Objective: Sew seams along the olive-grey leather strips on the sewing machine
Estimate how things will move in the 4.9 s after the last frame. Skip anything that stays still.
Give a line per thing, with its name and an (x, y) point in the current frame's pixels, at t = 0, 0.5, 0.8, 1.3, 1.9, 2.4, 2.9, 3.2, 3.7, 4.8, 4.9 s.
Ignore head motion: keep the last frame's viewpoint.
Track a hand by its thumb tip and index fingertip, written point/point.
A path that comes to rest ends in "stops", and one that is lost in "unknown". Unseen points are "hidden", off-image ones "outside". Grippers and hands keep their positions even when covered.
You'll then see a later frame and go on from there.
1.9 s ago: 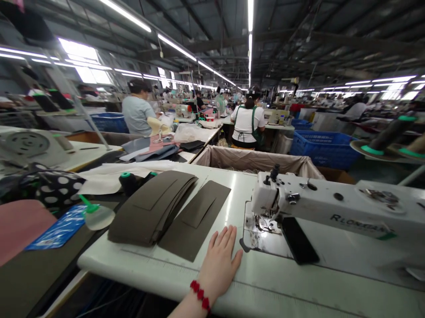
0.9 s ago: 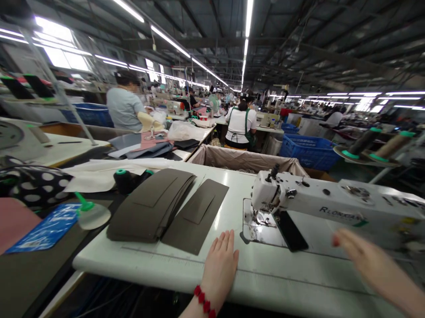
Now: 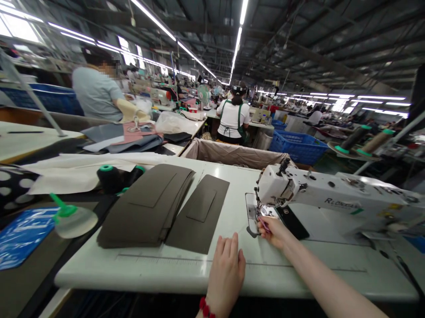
olive-grey leather piece: (199, 212) (199, 212) (199, 212) (199, 212) (202, 208) (190, 273) outside outside outside outside outside
small thread snips: (266, 227) (272, 234) (283, 232) (286, 231) (289, 232) (291, 235) outside outside hidden outside outside
left hand: (238, 253)/(241, 234) (240, 237)/(244, 228) (253, 210)/(254, 207) (248, 210)/(249, 212) (229, 193)/(228, 182) outside/(216, 282) outside outside outside outside outside
right hand: (257, 213)/(256, 220) (275, 236)/(277, 244) (285, 235)/(284, 243) (290, 235)/(288, 244) (293, 236)/(290, 244) (295, 241)/(291, 243) outside outside outside outside outside

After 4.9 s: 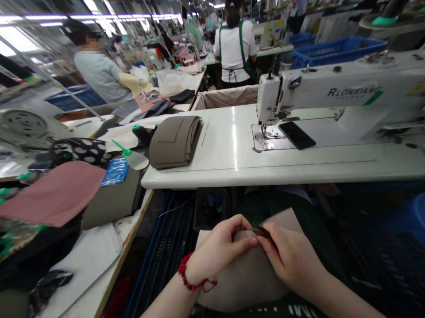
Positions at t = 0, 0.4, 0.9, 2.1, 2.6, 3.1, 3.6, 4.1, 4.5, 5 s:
small thread snips: (261, 232) (275, 222) (263, 228) (279, 229) (271, 226) (271, 230) (269, 230) (275, 229) stops
left hand: (257, 241)/(254, 237) (255, 238)/(252, 234) (252, 241)/(254, 232) (251, 235)/(252, 226) (256, 231)/(262, 223) (257, 231)/(261, 228) (259, 232)/(263, 233) (262, 232)/(267, 227) stops
right hand: (263, 240)/(263, 238) (272, 229)/(270, 229) (265, 234)/(264, 234) (264, 236)/(266, 242) (273, 235)/(271, 229) (272, 237)/(271, 236) (270, 237)/(270, 236) (277, 236)/(276, 235) stops

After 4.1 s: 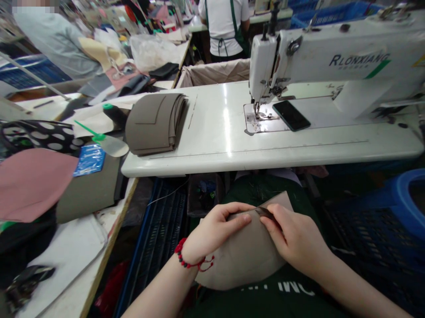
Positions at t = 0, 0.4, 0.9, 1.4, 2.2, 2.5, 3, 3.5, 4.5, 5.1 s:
left hand: (252, 217)/(257, 212) (252, 216)/(257, 212) (252, 217)/(258, 212) (255, 218)/(256, 225) (253, 212)/(261, 212) (254, 212)/(263, 212) (251, 211)/(257, 208) (253, 211)/(259, 209) (256, 214)/(261, 209) (259, 213)/(264, 213)

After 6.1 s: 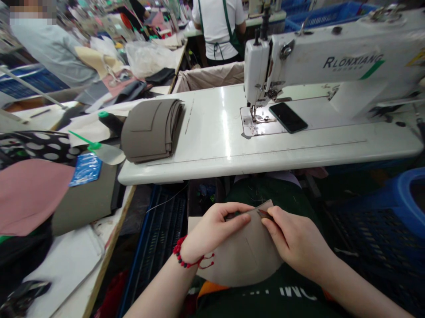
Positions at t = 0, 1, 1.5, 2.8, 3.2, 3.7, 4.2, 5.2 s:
olive-grey leather piece: (240, 249) (237, 253) (238, 253) (245, 256) stops
left hand: (252, 216)/(257, 212) (251, 219)/(258, 218) (251, 215)/(257, 212) (255, 217)/(261, 214) (258, 216)/(264, 214) (261, 216)/(266, 214) (262, 217)/(266, 221) (260, 216)/(265, 217)
right hand: (268, 222)/(270, 227) (266, 225)/(267, 231) (268, 222)/(271, 229) (272, 222)/(274, 228) (274, 223)/(277, 229) (273, 224)/(276, 230) (274, 222)/(278, 230) (275, 223)/(279, 228)

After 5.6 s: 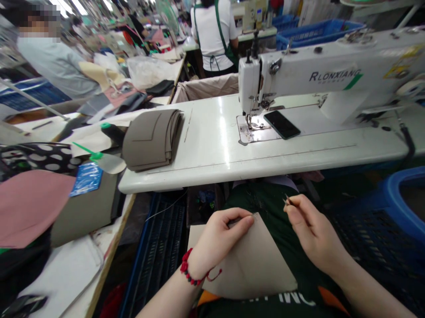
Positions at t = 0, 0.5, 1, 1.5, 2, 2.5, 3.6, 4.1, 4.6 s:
olive-grey leather piece: (242, 261) (229, 185) (241, 222) (243, 230) (256, 227) (251, 225) (250, 229) stops
small thread snips: (290, 202) (274, 205) (279, 183) (289, 194) (283, 205) (302, 194) (268, 201) (303, 190) (275, 212)
left hand: (253, 218)/(258, 223) (241, 213)/(253, 185) (244, 186)/(240, 197) (244, 196)/(242, 206) (258, 206)/(261, 204) (257, 201)/(257, 208) (260, 206)/(262, 215) stops
right hand: (287, 214)/(286, 215) (250, 201)/(246, 187) (257, 184)/(253, 177) (275, 196)/(278, 203) (273, 201)/(269, 203) (290, 195)/(291, 197) (275, 207)/(277, 207) (308, 184)/(294, 198) (274, 215)/(274, 214)

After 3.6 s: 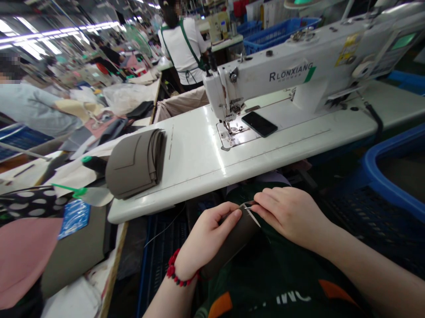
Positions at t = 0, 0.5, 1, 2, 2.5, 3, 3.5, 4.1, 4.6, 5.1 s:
olive-grey leather piece: (235, 237) (236, 237) (238, 238) (205, 233) (207, 243) (209, 244) (214, 243) (222, 242) (225, 238) (226, 237)
small thread snips: (250, 204) (278, 187) (258, 213) (280, 195) (247, 201) (257, 195) (252, 199) (254, 198) (264, 193) (266, 192)
left hand: (241, 211)/(246, 219) (241, 213)/(245, 222) (243, 213)/(247, 221) (185, 191)/(186, 191) (186, 199)/(183, 193) (186, 198)/(182, 192) (191, 199)/(191, 194) (205, 201)/(206, 206) (219, 205)/(222, 206) (222, 205)/(226, 209)
right hand: (256, 209)/(260, 208) (280, 180)/(271, 196) (259, 217)/(257, 216) (269, 199)/(267, 197) (244, 204)/(242, 203) (248, 197)/(250, 201) (243, 201)/(243, 203) (244, 199)/(243, 202) (250, 196)/(252, 198) (253, 197)/(255, 200)

